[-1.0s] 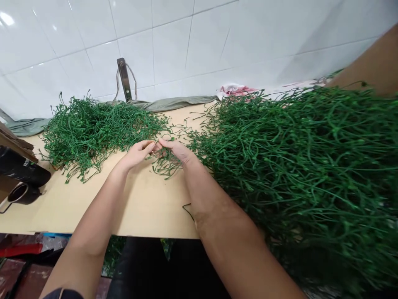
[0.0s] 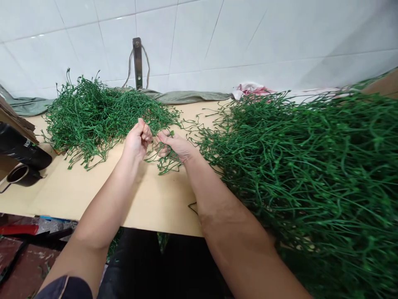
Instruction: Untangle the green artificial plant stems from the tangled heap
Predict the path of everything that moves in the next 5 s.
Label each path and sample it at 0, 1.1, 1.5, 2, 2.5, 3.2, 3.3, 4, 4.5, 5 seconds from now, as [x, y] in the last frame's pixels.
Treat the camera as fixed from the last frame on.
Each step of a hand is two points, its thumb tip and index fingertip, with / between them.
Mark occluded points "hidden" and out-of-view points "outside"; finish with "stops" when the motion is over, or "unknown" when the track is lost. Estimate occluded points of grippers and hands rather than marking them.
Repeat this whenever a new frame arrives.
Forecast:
small bunch of green plastic stems: [165, 158] [164, 154] [164, 155] [164, 154] [175, 155] [169, 151] stops
left hand: [140, 113]/[143, 132] [137, 111]/[142, 119] [126, 95]/[130, 105] [316, 167]/[301, 179] [194, 128]/[189, 118] [164, 144]/[163, 155] [163, 143]/[163, 153] [157, 148]/[158, 151] [159, 153]/[154, 158] [164, 149]/[159, 157]
right hand: [157, 135]/[164, 140] [151, 132]/[156, 144] [151, 133]/[158, 144] [155, 132]/[165, 140] [162, 127]/[171, 133] [165, 129]/[173, 135] [165, 127]/[174, 136] [163, 132]/[167, 137] stops

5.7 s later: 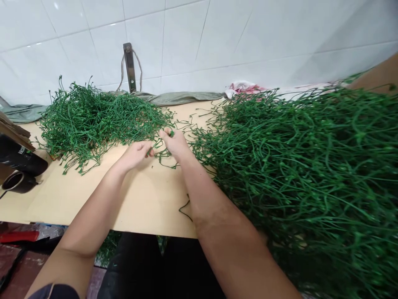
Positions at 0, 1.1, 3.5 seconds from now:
small bunch of green plastic stems: [163, 152] hidden [187, 146]
left hand: [152, 141]/[151, 155] [153, 144]/[151, 154] [165, 165]/[163, 174]

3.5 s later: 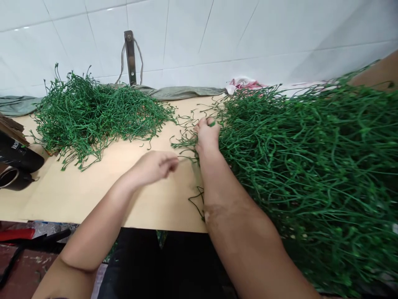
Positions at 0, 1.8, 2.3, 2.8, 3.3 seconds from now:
small bunch of green plastic stems: [190, 141] [181, 139] [180, 131] [203, 143] [259, 141]
short green plastic sprig: hidden [213, 206] [139, 150] [189, 162] outside
left hand: [170, 161]/[168, 170] [193, 179]/[180, 202] [143, 154]/[146, 158] [201, 167]/[193, 167] [265, 260]/[227, 265]
right hand: [191, 112]/[198, 123] [186, 109]/[191, 120] [192, 77]/[191, 98] [204, 89]/[207, 113] [306, 70]/[288, 104]

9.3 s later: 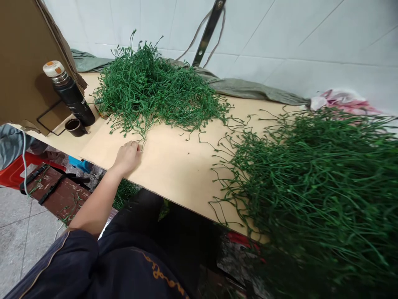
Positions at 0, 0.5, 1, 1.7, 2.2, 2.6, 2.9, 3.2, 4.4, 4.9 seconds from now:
branched green plastic stem: [142, 133] [153, 147] [160, 155] [197, 181] [223, 190] [225, 190] [227, 191] [215, 193] [235, 213] [234, 207]
tangled green plastic sprig: hidden hidden hidden [148, 133] [163, 131] [165, 122] [162, 126] [157, 135] [149, 128] [137, 115]
green plastic sprig with buds: hidden hidden hidden hidden hidden hidden hidden [179, 149] [175, 154] [172, 142]
left hand: [140, 152]/[139, 153] [158, 173]/[157, 174] [172, 188]/[170, 190] [173, 153]/[177, 137] [160, 135]/[157, 127] [154, 118]/[151, 121] [152, 113]/[146, 120] [153, 118]/[148, 119] [141, 122]/[138, 125] [137, 98]/[131, 104]

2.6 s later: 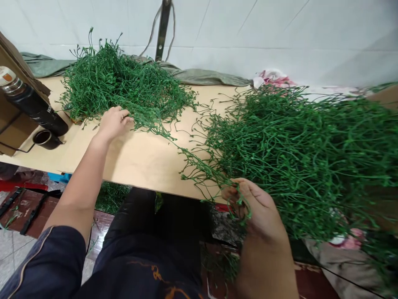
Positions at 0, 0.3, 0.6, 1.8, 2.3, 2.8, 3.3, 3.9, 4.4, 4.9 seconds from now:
branched green plastic stem: [206, 172] [207, 172] [198, 177] [218, 190] [216, 186] [228, 187] [231, 195] [215, 130] stops
tangled green plastic sprig: [142, 120] [139, 124] [136, 134] [128, 129] [113, 118] hidden hidden hidden hidden hidden
green plastic sprig with buds: hidden hidden [159, 144] [157, 149] [152, 138] [152, 138] [174, 163] [162, 161] [175, 173] [200, 200]
left hand: [130, 118]/[128, 121] [127, 114]/[123, 121] [129, 118]/[125, 120] [118, 124]/[116, 127] [109, 101]/[104, 108] unknown

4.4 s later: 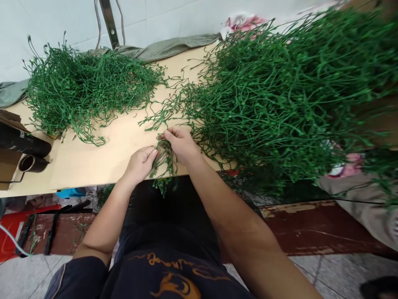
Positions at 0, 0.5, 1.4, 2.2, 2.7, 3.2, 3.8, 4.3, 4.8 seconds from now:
green plastic sprig with buds: [164, 159] [187, 179] [161, 152] [176, 156] [190, 169] [206, 158] [244, 152] [232, 158] [243, 156]
left hand: [158, 150]/[153, 162] [174, 176]/[163, 190] [155, 153]/[157, 162] [180, 160]/[173, 175] [200, 161]/[196, 172] [205, 163]/[199, 167] [239, 169]/[231, 161] [234, 158]/[224, 172] [253, 174]/[229, 187]
right hand: [162, 131]/[164, 136] [177, 114]/[177, 118] [151, 144]/[155, 142] [188, 140]/[184, 143] [262, 120]/[244, 124] [228, 148]/[217, 148] [277, 137]/[269, 140] [253, 142]/[249, 153] [255, 135]/[254, 149]

